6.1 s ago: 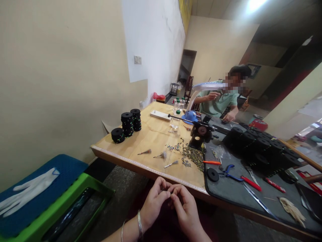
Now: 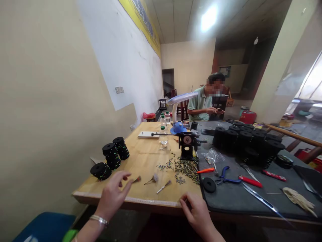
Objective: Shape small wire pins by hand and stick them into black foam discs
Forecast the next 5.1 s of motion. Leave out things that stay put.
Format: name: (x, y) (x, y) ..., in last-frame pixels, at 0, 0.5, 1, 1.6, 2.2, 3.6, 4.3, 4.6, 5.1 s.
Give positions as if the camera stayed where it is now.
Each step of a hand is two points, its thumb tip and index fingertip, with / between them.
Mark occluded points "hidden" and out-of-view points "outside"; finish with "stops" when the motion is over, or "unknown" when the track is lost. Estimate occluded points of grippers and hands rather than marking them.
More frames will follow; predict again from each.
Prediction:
plain black foam disc: (209, 185) (209, 185) (209, 187) (213, 192) (242, 198) stops
left hand: (131, 180)/(130, 175) (175, 202)/(174, 205) (190, 231)/(188, 235) (202, 217)/(209, 227) (193, 202)/(196, 209) (176, 212)/(180, 221) (183, 222)/(185, 235) (182, 228)/(184, 223) (180, 217)/(179, 222)
right hand: (183, 202)/(183, 206) (209, 215)/(206, 213) (209, 191)/(208, 187) (217, 200)/(215, 193) (223, 197)/(222, 192) (203, 204)/(202, 202) (176, 195)/(177, 201) (178, 201)/(180, 210) (177, 223)/(182, 236)

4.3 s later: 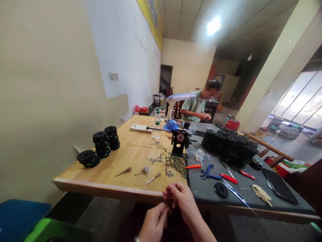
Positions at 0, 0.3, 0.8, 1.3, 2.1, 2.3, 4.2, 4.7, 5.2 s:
left hand: (172, 207)/(172, 218) (170, 212)/(171, 208) (169, 203)/(167, 207) (165, 203)/(165, 208) (150, 197)/(148, 202) (153, 210)/(151, 214) unknown
right hand: (168, 184)/(168, 190) (170, 189)/(170, 197) (165, 208)/(169, 219) (164, 207)/(161, 198) unknown

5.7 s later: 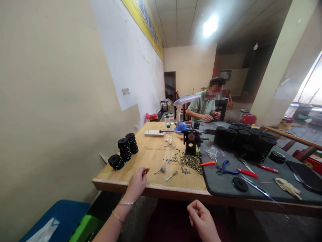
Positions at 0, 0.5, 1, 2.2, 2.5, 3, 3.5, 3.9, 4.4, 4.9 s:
bundle of wire pins with red-brown beads: (146, 171) (179, 209) (184, 212) (184, 213) (183, 213) (182, 209) (182, 211) (181, 211) (180, 208) hidden
left hand: (146, 175)/(150, 172) (184, 211)/(179, 211) (189, 215)/(184, 217) (188, 207)/(184, 210) (188, 207)/(184, 210) (191, 211)/(187, 214) (191, 213)/(188, 213) (189, 213)/(188, 215) (189, 208)/(187, 211) (183, 200)/(181, 202)
right hand: (187, 204)/(190, 212) (186, 206)/(190, 214) (186, 207)/(189, 216) (188, 211)/(193, 220) (188, 212)/(193, 220) (189, 207)/(191, 213) (193, 204)/(194, 211) (192, 205)/(194, 211) (190, 208)/(192, 213) (191, 219)/(194, 221)

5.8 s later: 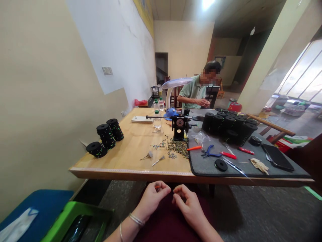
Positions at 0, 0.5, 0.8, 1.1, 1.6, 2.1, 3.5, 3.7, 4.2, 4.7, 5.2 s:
bundle of wire pins with white stem: (158, 161) (158, 161) (158, 161) (158, 161) (164, 159) (170, 197) (171, 196) (171, 196) (172, 195) (173, 195) (169, 196)
left hand: (171, 188)/(168, 192) (166, 185)/(165, 190) (136, 158)/(136, 156) (137, 157)/(139, 149) (162, 160)/(164, 162) (176, 188)/(171, 191) (176, 187)/(172, 191) (176, 188)/(172, 191) (176, 188)/(173, 192) (178, 188)/(174, 191) (174, 185)/(171, 188)
right hand: (174, 193)/(175, 194) (168, 192)/(172, 196) (175, 185)/(178, 191) (177, 184)/(179, 189) (181, 183)/(181, 188) (179, 183)/(179, 189) (179, 183)/(179, 189) (177, 184)/(177, 190) (176, 186)/(177, 191) (177, 185)/(178, 191) (179, 186)/(180, 192)

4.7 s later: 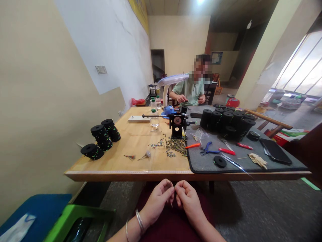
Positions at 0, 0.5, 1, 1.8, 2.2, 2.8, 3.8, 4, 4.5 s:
bundle of wire pins with white stem: (171, 195) (167, 196) (166, 193) hidden hidden hidden (156, 191) (157, 199) (158, 198)
left hand: (176, 188)/(172, 191) (172, 184)/(170, 187) (171, 185)/(169, 188) (173, 189)/(173, 192) (174, 190)/(174, 193) (173, 190)/(173, 193) (164, 177)/(164, 179) (168, 186)/(167, 186) (171, 184)/(169, 189)
right hand: (175, 184)/(177, 190) (177, 185)/(179, 191) (175, 186)/(178, 193) (174, 185)/(175, 189) (176, 183)/(177, 188) (176, 183)/(178, 188) (176, 193)/(179, 195) (177, 188)/(180, 192) (175, 186)/(176, 187)

